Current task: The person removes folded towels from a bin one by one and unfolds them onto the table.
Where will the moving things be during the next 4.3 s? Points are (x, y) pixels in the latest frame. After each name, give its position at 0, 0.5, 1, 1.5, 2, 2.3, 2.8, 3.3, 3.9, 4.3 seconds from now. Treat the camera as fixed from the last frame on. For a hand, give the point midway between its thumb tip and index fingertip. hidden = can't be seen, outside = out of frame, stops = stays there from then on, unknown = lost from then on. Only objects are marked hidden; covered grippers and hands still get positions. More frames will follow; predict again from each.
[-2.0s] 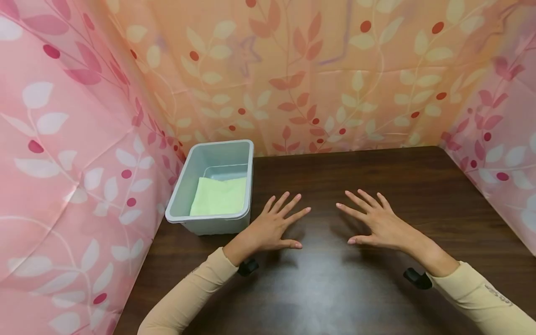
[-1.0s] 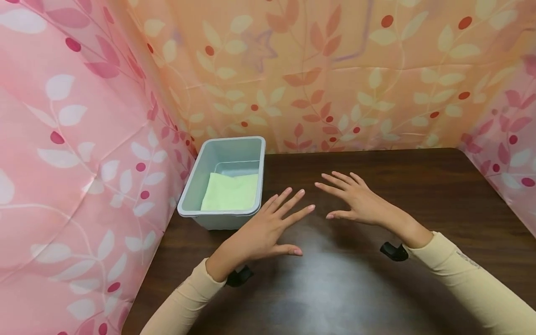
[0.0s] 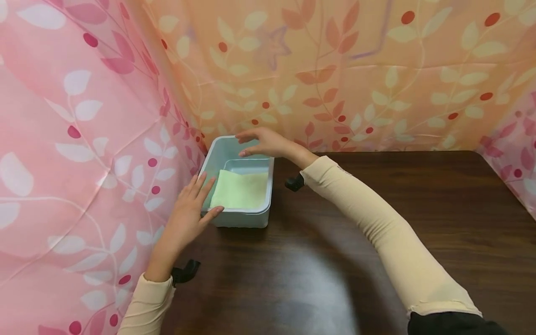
light green towel: (240, 190) (240, 190) (240, 190) (240, 190) (240, 190) (229, 189) (229, 189) (228, 187) (232, 180) (230, 175)
left hand: (217, 195) (203, 194) (198, 196) (199, 196) unknown
right hand: (236, 146) (223, 143) (220, 149) (220, 155) (219, 166) (218, 172) (219, 172) (219, 169) (214, 159) (213, 148)

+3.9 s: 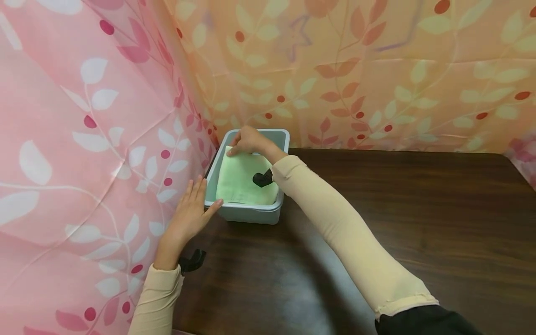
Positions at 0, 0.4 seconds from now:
right hand: (227, 153) (227, 142)

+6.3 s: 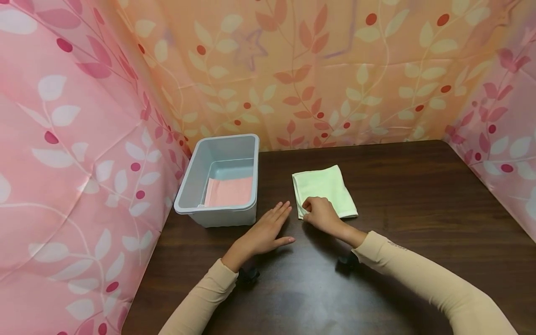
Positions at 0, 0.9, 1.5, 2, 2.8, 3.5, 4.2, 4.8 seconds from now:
light green towel: (324, 192) (324, 191) (321, 190) (325, 191) (345, 189) (349, 194) stops
left hand: (292, 225) (302, 229) unknown
right hand: (304, 213) (307, 210) (316, 199) (347, 187) (395, 190) (409, 205) stops

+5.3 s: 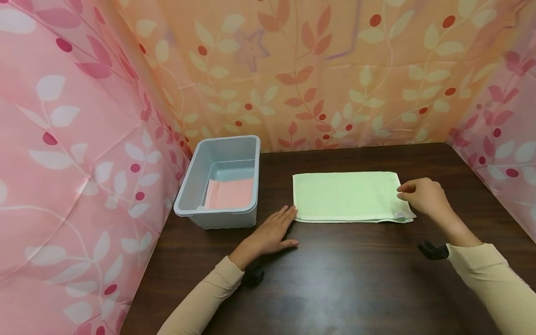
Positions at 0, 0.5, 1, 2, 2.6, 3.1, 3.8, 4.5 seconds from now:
right hand: (397, 194) (328, 188) (296, 213) (299, 207) (306, 189) (316, 160) (321, 154) (319, 161)

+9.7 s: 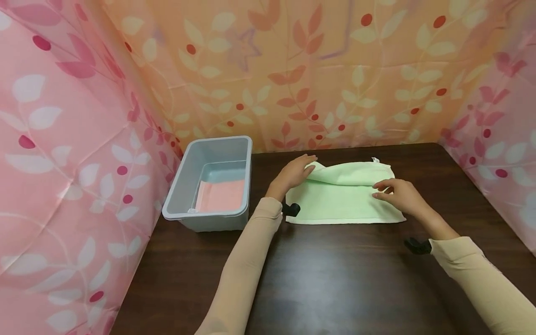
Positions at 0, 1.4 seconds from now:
right hand: (373, 192) (376, 216)

